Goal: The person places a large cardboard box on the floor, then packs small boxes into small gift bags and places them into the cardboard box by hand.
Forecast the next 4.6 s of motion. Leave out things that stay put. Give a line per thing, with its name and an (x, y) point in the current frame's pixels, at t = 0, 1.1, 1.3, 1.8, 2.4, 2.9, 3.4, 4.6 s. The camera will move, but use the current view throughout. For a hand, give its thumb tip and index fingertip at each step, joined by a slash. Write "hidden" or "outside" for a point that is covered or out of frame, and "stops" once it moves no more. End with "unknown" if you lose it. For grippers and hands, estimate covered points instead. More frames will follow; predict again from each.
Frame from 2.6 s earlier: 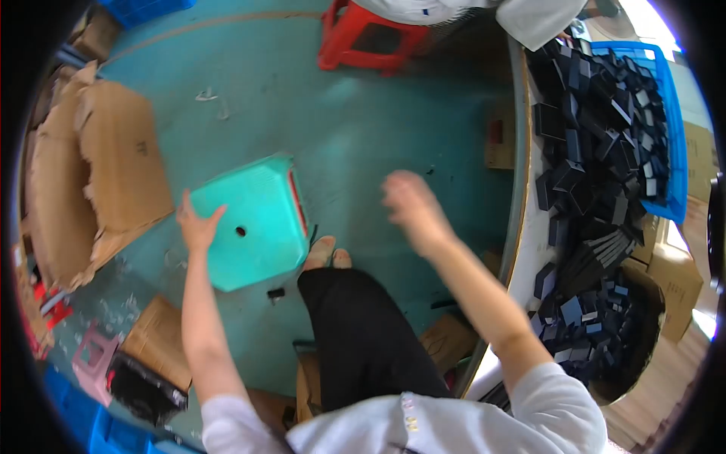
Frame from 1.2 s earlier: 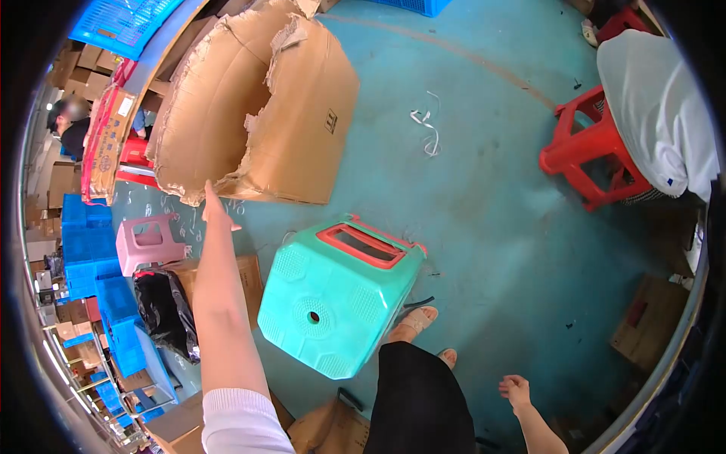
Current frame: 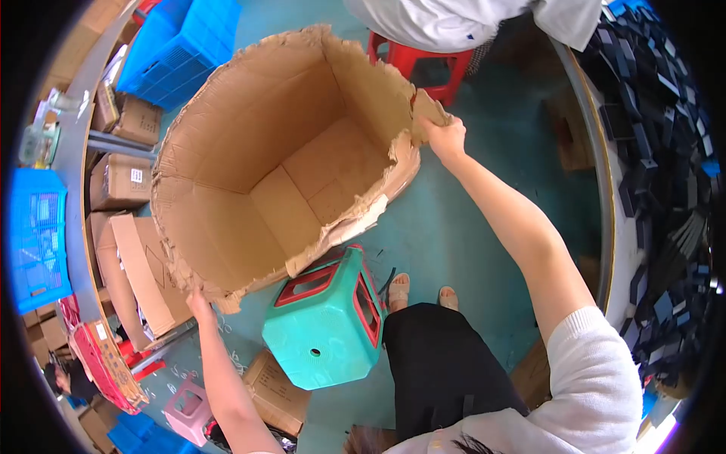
large torn cardboard box: (289, 170) (530, 258) (537, 259) (551, 284) (540, 292) stops
torn cardboard box with red label: (571, 131) (571, 131) (571, 131) (571, 131) (571, 131) (573, 130) (560, 128) (583, 233)
left hand: (201, 285)/(205, 284) (536, 302)/(533, 305) (556, 303)/(554, 304) (585, 283)/(586, 278) (450, 209)/(449, 205) (441, 199)/(441, 195) (395, 277)/(393, 266) (496, 319)/(496, 307)
right hand: (427, 114)/(433, 115) (557, 315)/(547, 317) (556, 342)/(552, 337) (564, 308)/(550, 308) (578, 149)/(593, 142) (599, 155)/(616, 154) (563, 161)/(565, 161) (595, 357)/(595, 349)

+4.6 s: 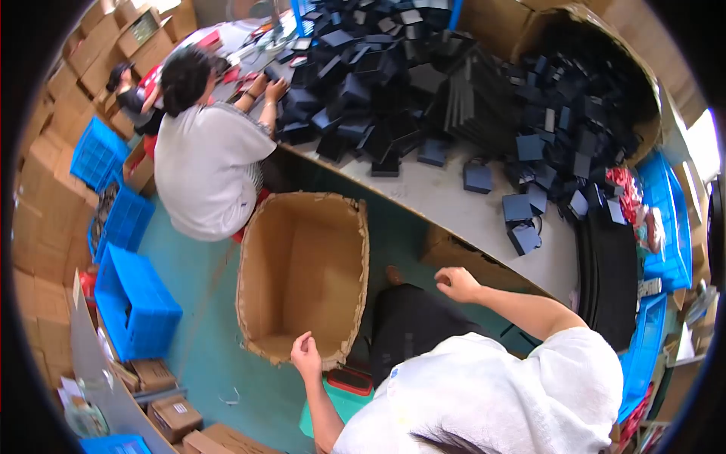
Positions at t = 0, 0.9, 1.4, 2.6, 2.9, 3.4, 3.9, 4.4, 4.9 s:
torn cardboard box with red label: (303, 278) (384, 145) stops
small navy gift bag: (517, 208) (526, 155) (490, 133) (489, 158) (495, 162) (497, 155) (486, 152) (392, 174) (388, 172)
small navy gift bag: (478, 177) (478, 177) (478, 177) (478, 177) (478, 177) (478, 177) (478, 177) (472, 172) (450, 170)
small navy box with black insert: hidden hidden (442, 148) (442, 148) (446, 158) (459, 113) (475, 127) hidden hidden
left hand: (312, 339)/(312, 334) (374, 145)/(391, 124) (470, 168)/(467, 126) (431, 189)/(437, 152) (432, 194)/(432, 162) (440, 159)/(437, 124) (459, 172)/(460, 142) (384, 180)/(379, 162) (468, 182)/(448, 146)
right hand: (443, 286)/(441, 280) (532, 164)/(532, 148) (507, 148)/(492, 147) (495, 164)/(490, 163) (502, 169)/(499, 167) (502, 164)/(508, 159) (492, 158)/(493, 158) (465, 172)/(486, 150) (476, 162)/(480, 144)

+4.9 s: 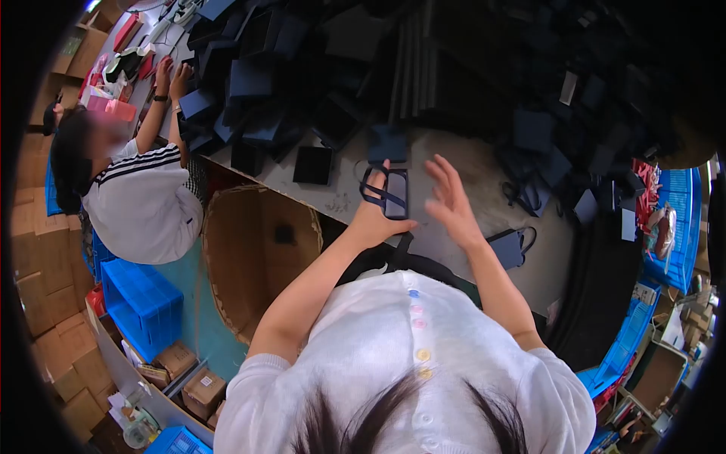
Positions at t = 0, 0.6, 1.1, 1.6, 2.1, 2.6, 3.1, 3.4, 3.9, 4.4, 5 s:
small navy gift bag: (395, 193) (411, 183) (439, 185) (430, 189) (431, 204) (274, 237) (290, 257) (290, 257) hidden hidden hidden
small navy gift bag: hidden hidden hidden hidden hidden (525, 124) (449, 201) (430, 194) (467, 186) (496, 196) (467, 199)
small navy box with black insert: (313, 165) (313, 165) (317, 172) (386, 187) (392, 206) hidden hidden hidden hidden hidden hidden
small navy box with black insert: (387, 143) (387, 143) (387, 143) (387, 143) (387, 143) (387, 143) (387, 143) (387, 143) (387, 143) (388, 168) (428, 183)
left hand: (415, 224)/(388, 162) (416, 223)/(378, 153) (330, 189)/(300, 158) (382, 212)/(383, 157) (396, 231)/(405, 180) (265, 227)/(248, 220) (432, 219)/(439, 187) (436, 228)/(427, 162) (428, 204)/(433, 149) (392, 191)/(387, 136) (421, 215)/(414, 146)
right hand: (426, 207)/(441, 157) (428, 163)/(417, 165) (463, 168)/(451, 166) (445, 162)/(438, 161) (442, 179)/(436, 179) (530, 125)/(564, 117) (472, 191)/(473, 174) (451, 192)/(447, 172) (483, 171)/(471, 165) (510, 183)/(505, 180) (477, 178)/(469, 173)

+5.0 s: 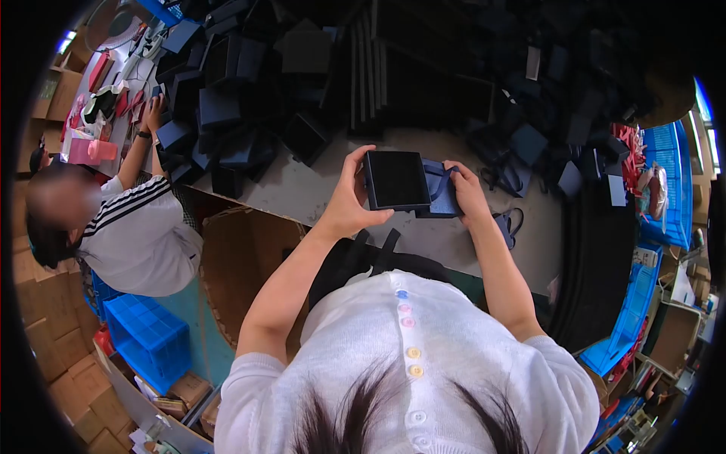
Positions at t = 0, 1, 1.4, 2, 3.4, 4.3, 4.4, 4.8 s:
small navy gift bag: (440, 190) (267, 267) hidden hidden hidden hidden hidden hidden
small navy gift bag: (503, 230) (450, 211) (385, 202) (414, 179) (392, 198) hidden hidden hidden
left hand: (394, 213)/(378, 146) (350, 238)/(348, 215) (400, 234)/(379, 171) (349, 199)/(356, 145) (381, 188)/(370, 158) (392, 247)/(388, 230) (438, 250)/(433, 233) (488, 274)/(486, 258)
right hand: (450, 168)/(442, 164) (446, 239)/(469, 182) (409, 198)/(408, 161) (424, 156)/(409, 157) (383, 196)/(395, 181) (651, 243)/(649, 243) (657, 243)/(656, 243) (643, 226)/(643, 237)

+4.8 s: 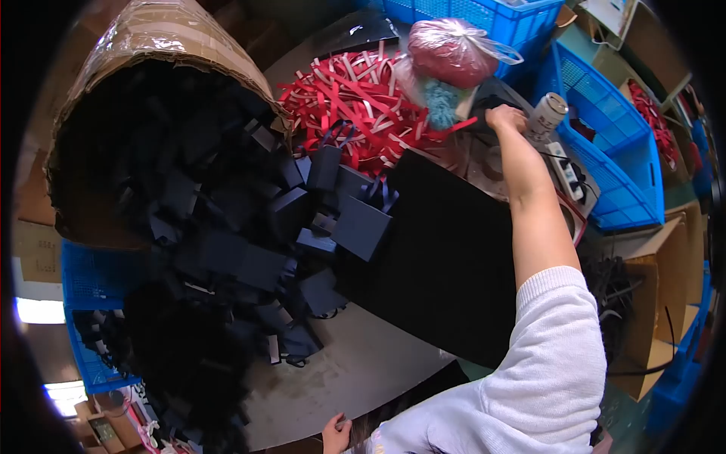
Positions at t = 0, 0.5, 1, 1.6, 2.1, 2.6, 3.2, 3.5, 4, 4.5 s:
small navy gift bag: (322, 292) (322, 292) (322, 292) (322, 292) (322, 292) (322, 292) (322, 292) (316, 306) (272, 401) (271, 426)
black smartphone: (499, 100) (495, 100) (498, 103) (509, 104) (514, 104) (511, 106) (499, 121) hidden hidden hidden
left hand: (352, 424)/(343, 414) (355, 409)/(348, 401) (351, 400)/(345, 391) (355, 394)/(350, 384) (356, 393)/(352, 384) (357, 394)/(353, 385) (344, 416)/(338, 408) (320, 426)/(316, 418) (280, 437)/(248, 430) outside/(248, 440)
right hand: (494, 111)/(514, 112) (486, 120)/(495, 138) (492, 129)/(516, 118) (509, 131)/(532, 102) (511, 132)/(538, 103) (505, 127)/(535, 109) (499, 106)/(516, 100) (298, 363)/(275, 350) (254, 433)/(257, 418) (245, 433)/(255, 435)

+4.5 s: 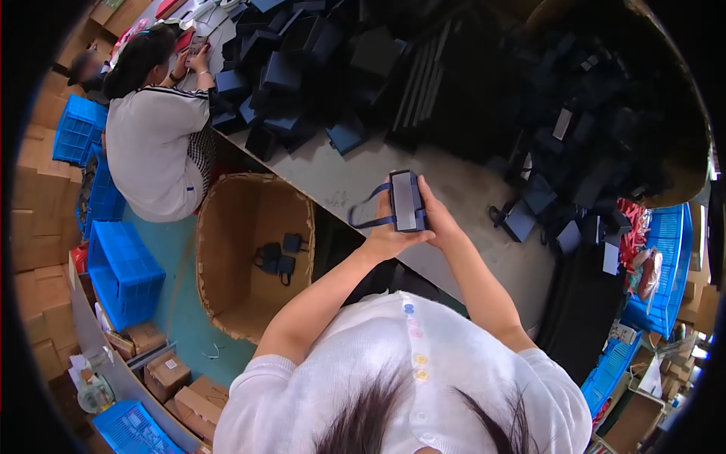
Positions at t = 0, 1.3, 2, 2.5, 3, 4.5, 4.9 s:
small navy gift bag: (406, 201) (439, 198) (400, 213) (289, 224) stops
small navy gift bag: (518, 220) (518, 220) (518, 220) (481, 215) (415, 195) (465, 203) (458, 205)
small navy box with black insert: (346, 134) (361, 173) hidden hidden hidden hidden hidden
left hand: (432, 237)/(403, 183) (367, 193)/(345, 156) (395, 202)/(395, 183) (387, 235)/(385, 212) (421, 223)/(413, 168) (418, 211)/(435, 162) (409, 222)/(428, 177)
right hand: (424, 179)/(405, 189) (453, 176)/(452, 184) (419, 196)/(412, 197) (481, 232)/(502, 199) (431, 193)/(435, 171) (474, 175)/(469, 182) (470, 175)/(465, 185)

